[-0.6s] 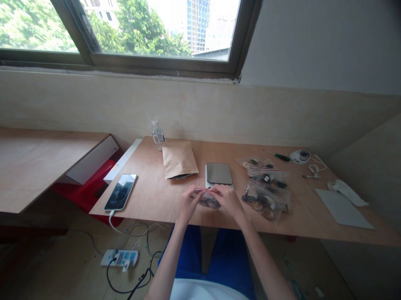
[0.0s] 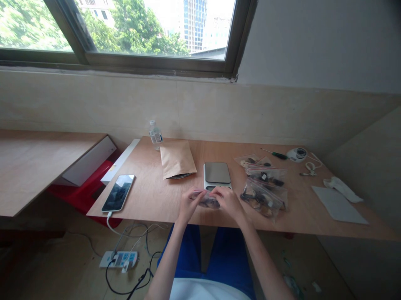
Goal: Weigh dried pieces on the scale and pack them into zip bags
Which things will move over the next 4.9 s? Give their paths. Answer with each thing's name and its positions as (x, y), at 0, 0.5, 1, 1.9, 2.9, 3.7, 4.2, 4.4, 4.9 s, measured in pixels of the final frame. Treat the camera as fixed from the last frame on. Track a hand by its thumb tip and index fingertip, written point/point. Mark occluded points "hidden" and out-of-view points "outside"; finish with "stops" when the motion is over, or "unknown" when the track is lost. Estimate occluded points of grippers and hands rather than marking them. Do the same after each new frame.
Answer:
clear zip bag with red seal: (209, 201) (209, 199) (212, 200) (265, 205) (263, 192) (264, 195) (262, 199) (262, 202) (261, 210)
smartphone with charging cable: (118, 193) (118, 193) (118, 193) (118, 193) (119, 209) (122, 204) stops
left hand: (204, 192)/(207, 192) (203, 190)/(205, 190) (197, 186)/(203, 195) (127, 187)/(102, 189) (132, 204)/(113, 205) (137, 193)/(117, 190) (212, 218)/(214, 213) (195, 200)/(196, 191) (173, 174)/(172, 164)
right hand: (214, 193)/(211, 197) (219, 194)/(217, 196) (230, 195)/(227, 197) (285, 199)/(294, 194) (272, 191)/(272, 184) (268, 190)/(267, 184) (268, 192)/(272, 194) (273, 198)/(273, 199) (273, 212)/(274, 212)

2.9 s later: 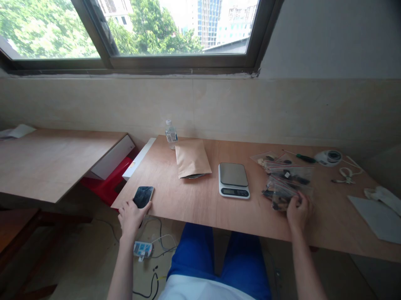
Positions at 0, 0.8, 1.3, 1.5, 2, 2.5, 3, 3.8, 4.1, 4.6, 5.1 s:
clear zip bag with red seal: (286, 198) (286, 202) (285, 206) (284, 210) (283, 218) (282, 217) (282, 217) (234, 195) (210, 198) (210, 202) (228, 187)
brown paper pouch with red label: (192, 158) (192, 158) (192, 158) (192, 158) (193, 155) (196, 150) (208, 164) (203, 166) stops
left hand: (150, 201)/(132, 200) (154, 190)/(136, 186) (229, 222)/(231, 217) (211, 201)/(211, 193) (187, 173)/(186, 163) (192, 158)/(195, 157) (204, 145)/(207, 143) (221, 195)/(224, 197) (212, 200)/(216, 201) (213, 199)/(217, 202) (211, 201)/(219, 203)
right hand: (296, 198)/(297, 191) (293, 196)/(291, 190) (293, 199)/(297, 202) (298, 206)/(298, 208) (299, 222)/(299, 222) (296, 221)/(294, 220) (299, 222)/(295, 221) (242, 202)/(236, 199) (217, 200)/(213, 203) (215, 199)/(212, 201) (240, 176)/(237, 176)

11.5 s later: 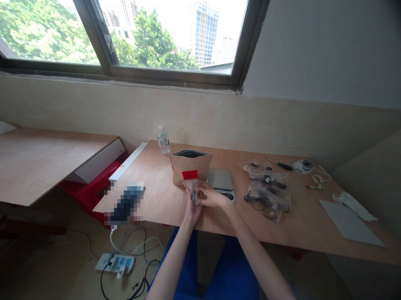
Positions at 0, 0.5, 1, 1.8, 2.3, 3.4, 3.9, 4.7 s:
right hand: (199, 200)/(194, 195) (196, 195)/(193, 196) (196, 202)/(188, 193) (196, 200)/(190, 195) (195, 186)/(191, 185) (194, 152)/(185, 152) (164, 200)/(156, 198) (197, 152)/(192, 145)

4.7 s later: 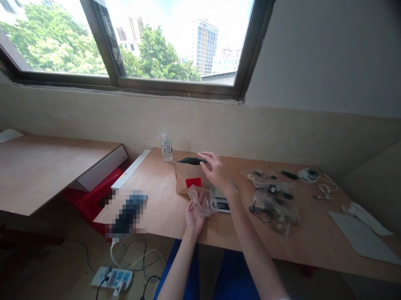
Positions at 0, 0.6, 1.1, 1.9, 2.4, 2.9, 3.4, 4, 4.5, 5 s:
clear zip bag with red seal: (201, 201) (202, 205) (210, 205) (205, 214) (192, 212) (195, 217) (199, 214) (205, 227) (182, 216) (183, 216)
clear zip bag with red seal: (273, 215) (273, 215) (273, 215) (273, 215) (273, 215) (273, 215) (273, 215) (273, 215) (271, 215) (257, 216)
small brown dried piece: hidden hidden hidden (200, 207) (205, 194) hidden hidden hidden hidden hidden
left hand: (194, 201)/(198, 193) (201, 212)/(199, 194) (200, 219)/(202, 202) (198, 215)/(198, 205) (181, 219)/(180, 210) (185, 223)/(184, 213) (190, 223)/(189, 211) (197, 219)/(200, 222) (178, 210)/(172, 199) (198, 218)/(201, 210)
right hand: (203, 162)/(197, 155) (210, 205)/(204, 207) (208, 195)/(201, 190) (197, 213)/(194, 204) (205, 196)/(203, 194) (193, 161)/(194, 156) (209, 196)/(208, 197) (210, 203)/(205, 205) (275, 203)/(274, 199) (258, 216)/(257, 217)

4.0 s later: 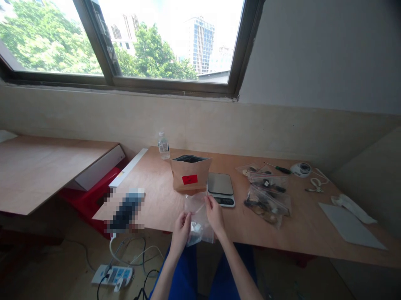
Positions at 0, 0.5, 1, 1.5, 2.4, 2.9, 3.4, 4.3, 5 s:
clear zip bag with red seal: (199, 218) (178, 210) (179, 210) (170, 216) stops
clear zip bag with red seal: (264, 208) (264, 207) (249, 207) (194, 217) (213, 202) (187, 198) hidden hidden (184, 194)
handful of dried pieces: hidden hidden hidden hidden hidden hidden hidden (192, 189) (193, 149)
left hand: (193, 213)/(196, 216) (175, 205)/(169, 195) (194, 212)/(198, 204) (204, 217)/(209, 222) (193, 218)/(199, 221) (181, 201)/(188, 195) unknown
right hand: (206, 198)/(201, 200) (268, 196)/(267, 192) (251, 208)/(250, 209) (205, 219)/(202, 223) (235, 190)/(232, 193) (203, 196)/(208, 193) (185, 199)/(181, 186) (189, 193)/(186, 191) (191, 149)/(190, 150)

